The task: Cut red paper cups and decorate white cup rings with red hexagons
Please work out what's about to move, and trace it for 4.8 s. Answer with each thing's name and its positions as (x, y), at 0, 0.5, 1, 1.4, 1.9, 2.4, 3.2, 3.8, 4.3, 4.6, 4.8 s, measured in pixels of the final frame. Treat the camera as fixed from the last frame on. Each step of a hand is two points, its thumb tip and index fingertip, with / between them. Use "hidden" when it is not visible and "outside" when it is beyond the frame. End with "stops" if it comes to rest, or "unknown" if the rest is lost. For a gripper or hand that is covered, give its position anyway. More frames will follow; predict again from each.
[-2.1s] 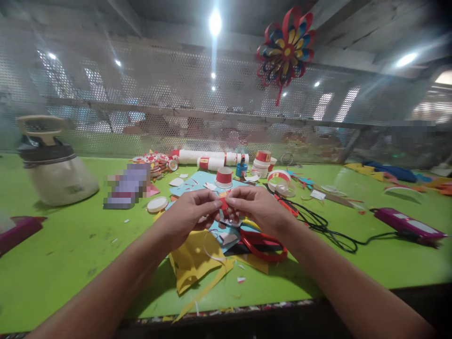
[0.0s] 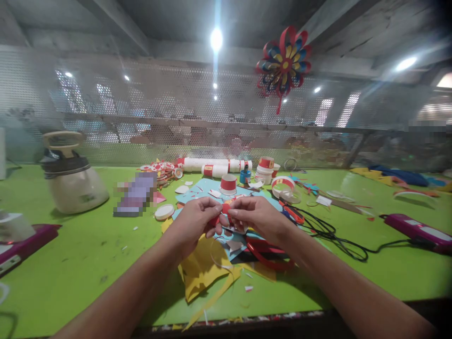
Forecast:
red paper hexagon: (226, 207) (228, 204) (227, 202) (227, 199) (229, 199) (228, 203) (225, 197) (229, 203) (226, 204) (236, 192) (247, 181)
left hand: (226, 207)/(224, 213) (230, 205)/(224, 214) (229, 203)/(224, 212) (230, 203)/(225, 212) (230, 203)/(228, 212) (229, 203)/(225, 212) (223, 197)/(222, 208) (228, 202)/(226, 214) (215, 205)/(217, 203) (205, 188)/(206, 183) (200, 184)/(202, 182)
right hand: (229, 213)/(232, 217) (232, 209)/(234, 212) (228, 207)/(231, 210) (231, 208)/(230, 208) (233, 203)/(234, 208) (230, 207)/(232, 213) (236, 201)/(233, 208) (234, 202)/(235, 209) (230, 202)/(233, 210) (241, 192)/(242, 197) (250, 183)/(252, 186)

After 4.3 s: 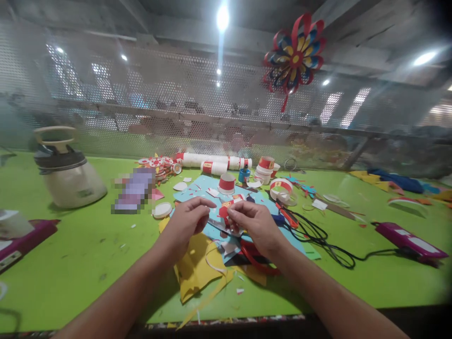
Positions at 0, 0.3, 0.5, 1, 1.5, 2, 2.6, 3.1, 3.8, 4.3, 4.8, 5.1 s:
red paper hexagon: (223, 212) (233, 200) (245, 189) (234, 225) (234, 200) (228, 217) (226, 220) (222, 228) (223, 231) (221, 228) (226, 231) (229, 235)
white paper cup base: (162, 210) (162, 210) (162, 210) (162, 210) (162, 210) (185, 218) (223, 230) (222, 232) (223, 230) (221, 225) (223, 229) (226, 234)
cut red and white paper cup: (234, 206) (234, 206) (234, 206) (234, 206) (232, 190) (239, 186) stops
left hand: (212, 212)/(214, 209) (203, 196)/(203, 189) (198, 191)/(200, 187) (210, 204)/(211, 201) (168, 187)/(165, 186) unknown
right hand: (226, 211)/(229, 218) (238, 200)/(239, 205) (248, 191)/(249, 193) (238, 222)/(240, 225) (237, 199)/(239, 205) (230, 215)/(233, 222) (230, 218)/(234, 225) (227, 228)/(230, 234) (236, 214)/(234, 217) (227, 229)/(223, 220) (230, 227)/(223, 224) (231, 228)/(226, 229)

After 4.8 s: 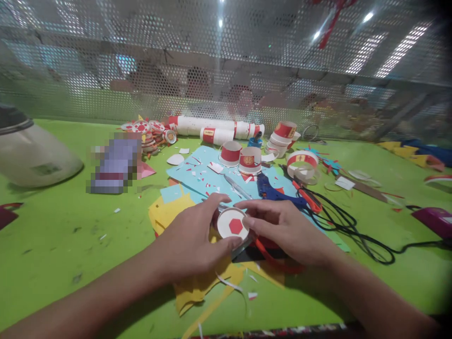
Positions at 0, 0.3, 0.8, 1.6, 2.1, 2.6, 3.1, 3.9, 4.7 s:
red paper hexagon: (235, 226) (240, 232) (239, 226) (237, 223) (235, 225) (230, 215) stops
white paper cup base: (232, 226) (236, 233) (237, 228) (235, 226) (233, 228) (228, 220) stops
left hand: (240, 236)/(231, 209) (241, 253)/(243, 216) (241, 245)/(243, 223) (240, 242)/(235, 220) (244, 243)/(228, 222) (238, 233)/(220, 216) (235, 229)/(222, 210) stops
right hand: (243, 222)/(231, 214) (244, 223)/(235, 222) (243, 215)/(241, 216) (244, 213)/(238, 210) (242, 220)/(235, 213) (240, 212)/(238, 212) (256, 190)/(254, 203) (254, 193)/(252, 206) (245, 204)/(246, 210)

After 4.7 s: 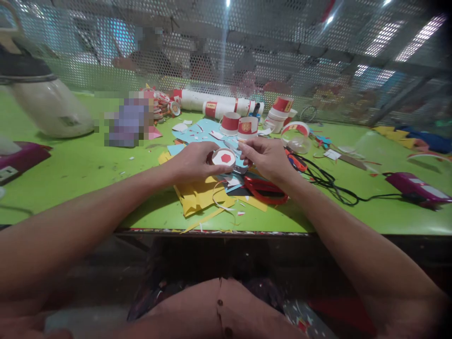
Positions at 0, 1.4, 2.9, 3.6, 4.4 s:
left hand: (230, 168)/(222, 160) (226, 171)/(217, 165) (227, 170)/(221, 160) (230, 174)/(228, 160) (232, 163)/(229, 150)
right hand: (238, 145)/(240, 155) (236, 148)/(239, 162) (233, 152)/(231, 150) (232, 150)/(230, 152) (238, 145)/(235, 149)

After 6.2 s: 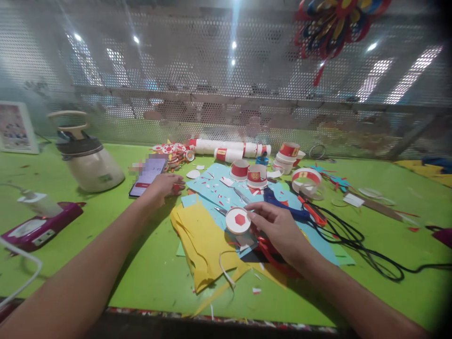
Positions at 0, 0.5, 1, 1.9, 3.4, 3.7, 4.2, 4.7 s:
left hand: (183, 174)/(183, 175) (211, 183)/(210, 181) (246, 217)/(245, 215) (242, 226)/(249, 222) (244, 224)/(248, 219) (244, 224)/(246, 217) (244, 227)/(244, 218) (242, 221)/(248, 217)
right hand: (247, 213)/(244, 213) (247, 211)/(245, 212) (248, 213)/(244, 211) (246, 225)/(240, 212) (242, 224)/(238, 215) stops

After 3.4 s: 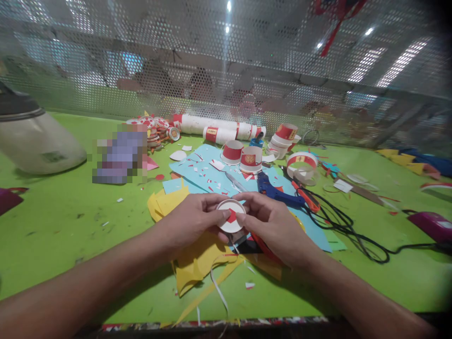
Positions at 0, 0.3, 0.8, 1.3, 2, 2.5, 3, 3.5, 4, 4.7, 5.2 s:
red paper hexagon: (232, 216) (231, 216) (230, 216) (230, 216) (226, 213) (224, 209) (226, 213) (227, 211) hidden hidden hidden
white paper cup base: (231, 216) (230, 216) (230, 217) (232, 217) (227, 214) (225, 210) (227, 213) (225, 215) (222, 218) (226, 205) (220, 203)
left hand: (239, 214)/(242, 208) (238, 214)/(240, 205) (238, 219)/(238, 207) (236, 211)/(243, 205) (232, 213)/(238, 206) (231, 211)/(235, 203) (233, 216)/(236, 207) (229, 219)/(233, 213) (224, 225)/(234, 208) (232, 215)/(235, 196) (224, 211)/(229, 189)
right hand: (236, 215)/(231, 204) (235, 215)/(231, 201) (232, 215)/(230, 199) (234, 215)/(230, 201) (243, 205)/(239, 195) (242, 214)/(240, 220) (231, 218)/(231, 216) (230, 217)/(229, 219) (233, 209)/(232, 212) (225, 224)/(221, 221) (236, 213)/(232, 206)

